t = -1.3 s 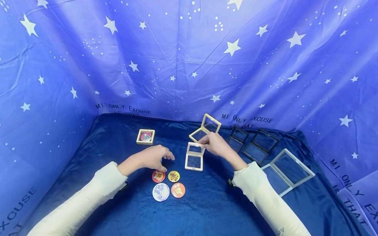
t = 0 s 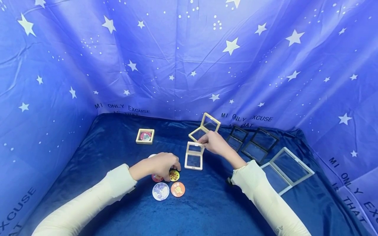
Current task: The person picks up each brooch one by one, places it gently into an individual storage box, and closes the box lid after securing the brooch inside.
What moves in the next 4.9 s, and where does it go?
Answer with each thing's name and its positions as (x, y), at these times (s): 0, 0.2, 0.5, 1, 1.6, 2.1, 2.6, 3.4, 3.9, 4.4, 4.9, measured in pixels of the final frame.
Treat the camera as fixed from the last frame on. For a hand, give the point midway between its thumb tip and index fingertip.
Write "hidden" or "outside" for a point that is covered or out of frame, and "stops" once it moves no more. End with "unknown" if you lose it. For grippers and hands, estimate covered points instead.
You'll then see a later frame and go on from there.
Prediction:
yellow round brooch: (174, 175) (174, 175) (174, 175) (174, 174) (178, 167) (183, 159) (189, 157) (194, 157) (195, 159) stops
left hand: (180, 178) (179, 179) (179, 180) (179, 178) (184, 171) (189, 164) (195, 161) (198, 163) (199, 163) stops

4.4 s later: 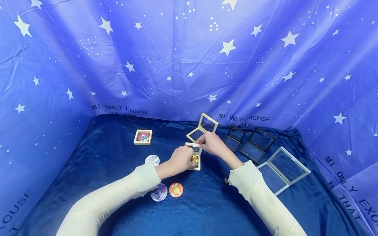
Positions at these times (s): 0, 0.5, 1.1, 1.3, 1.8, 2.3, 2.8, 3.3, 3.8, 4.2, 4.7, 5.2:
left hand: (199, 163) (200, 163) (199, 164) (199, 164) (200, 160) (197, 143) (193, 145) (193, 148) (194, 149) stops

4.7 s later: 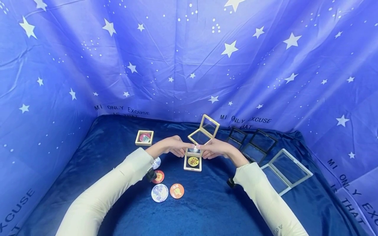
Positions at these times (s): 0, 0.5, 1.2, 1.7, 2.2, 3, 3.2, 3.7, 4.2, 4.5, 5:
left hand: (195, 151) (195, 152) (194, 155) (193, 159) (193, 159) (192, 162) stops
right hand: (203, 150) (203, 150) (203, 157) (204, 160) (202, 161) (204, 164) stops

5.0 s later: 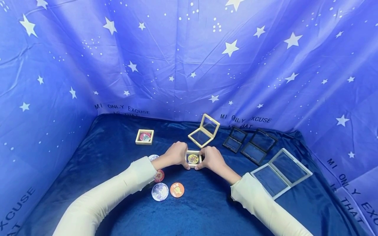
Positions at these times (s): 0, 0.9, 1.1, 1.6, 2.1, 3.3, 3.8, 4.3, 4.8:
yellow round brooch: (193, 159) (193, 159) (193, 159) (194, 159) (193, 159) (174, 141) (154, 130) (137, 127) (129, 130)
small white hinged display box: (193, 159) (193, 160) (193, 159) (193, 159) (193, 159) (174, 141) (154, 131) (136, 127) (129, 130)
large grey hinged display box: (282, 173) (282, 173) (282, 173) (282, 173) (282, 173) (281, 174) (281, 174) (276, 165) (253, 151)
left hand: (192, 164) (191, 157) (188, 159) (191, 162) (191, 162) (172, 143) (151, 132) (132, 129) (125, 130)
right hand: (202, 165) (202, 163) (206, 155) (243, 134) (290, 138) (307, 167) (307, 165) (305, 153) (276, 135)

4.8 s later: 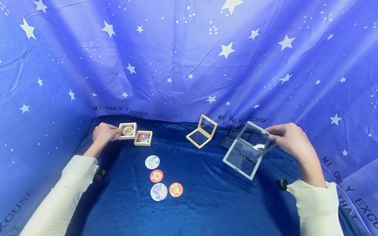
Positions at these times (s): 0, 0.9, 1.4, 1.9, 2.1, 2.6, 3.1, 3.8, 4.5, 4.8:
large grey hinged display box: (249, 150) (211, 154) (206, 157) (203, 157) stops
left hand: (124, 131) (119, 137) (119, 137) (119, 136) (119, 136) (119, 135) (118, 135) (120, 131) (154, 137) (158, 146)
right hand: (272, 134) (226, 135) (218, 138) (213, 138) stops

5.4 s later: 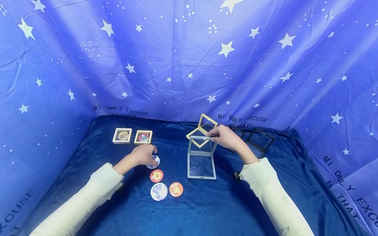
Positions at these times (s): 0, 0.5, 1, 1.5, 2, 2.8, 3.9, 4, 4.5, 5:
blue and white round brooch: (154, 162) (156, 161) (156, 160) (167, 153) (182, 153) (199, 157) (199, 159) (199, 159) (200, 161) (200, 162)
left hand: (160, 159) (161, 162) (161, 161) (172, 155) (189, 154) (205, 159) (205, 162) stops

